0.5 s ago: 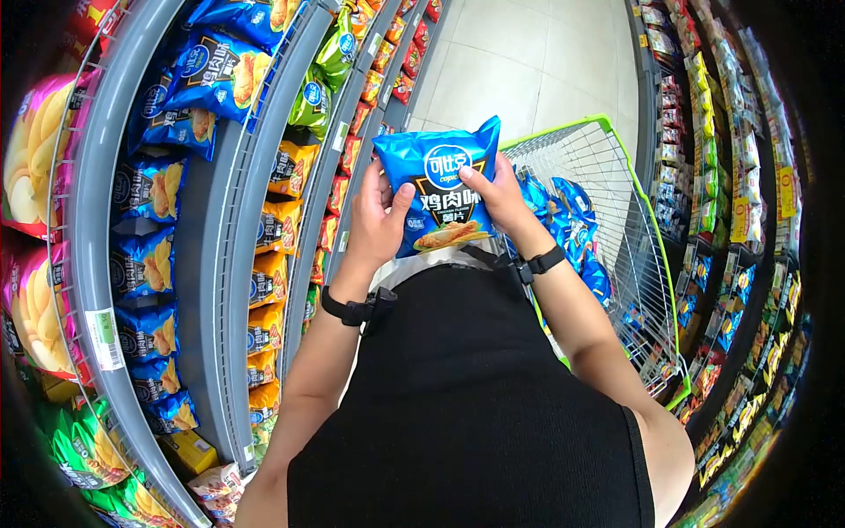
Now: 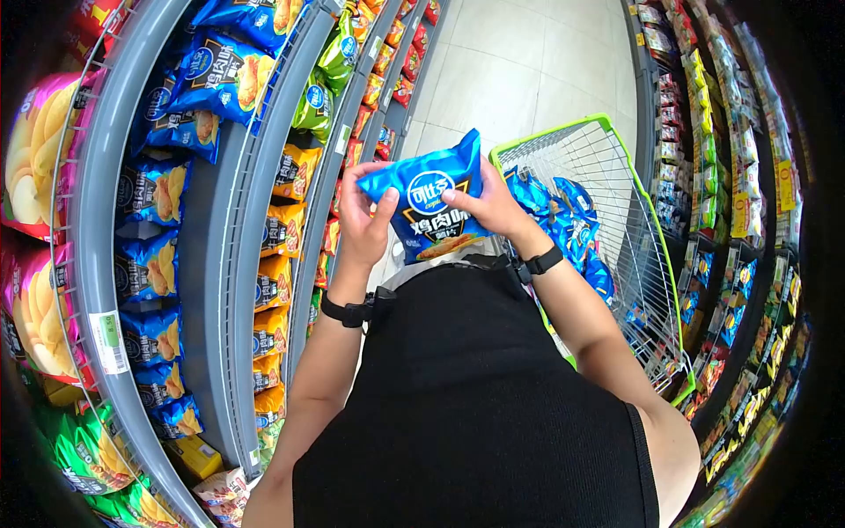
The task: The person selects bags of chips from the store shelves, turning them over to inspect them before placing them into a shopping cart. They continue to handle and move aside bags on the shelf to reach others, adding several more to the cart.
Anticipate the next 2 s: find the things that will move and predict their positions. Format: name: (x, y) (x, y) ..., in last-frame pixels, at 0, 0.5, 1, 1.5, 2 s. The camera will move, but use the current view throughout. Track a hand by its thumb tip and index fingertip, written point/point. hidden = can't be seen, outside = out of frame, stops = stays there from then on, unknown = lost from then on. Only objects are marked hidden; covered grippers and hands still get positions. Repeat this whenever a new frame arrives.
blue bag of chicken-flavor chips: (430, 201) (422, 208) (417, 211) (434, 190) (447, 173)
left hand: (398, 187)/(385, 167) (389, 179)/(377, 175) (385, 193)/(363, 171) (423, 202)/(412, 173) (420, 197)/(413, 159)
right hand: (442, 193)/(447, 157) (435, 198)/(435, 159) (433, 194)/(430, 161) (466, 163)/(463, 144) (452, 193)/(457, 140)

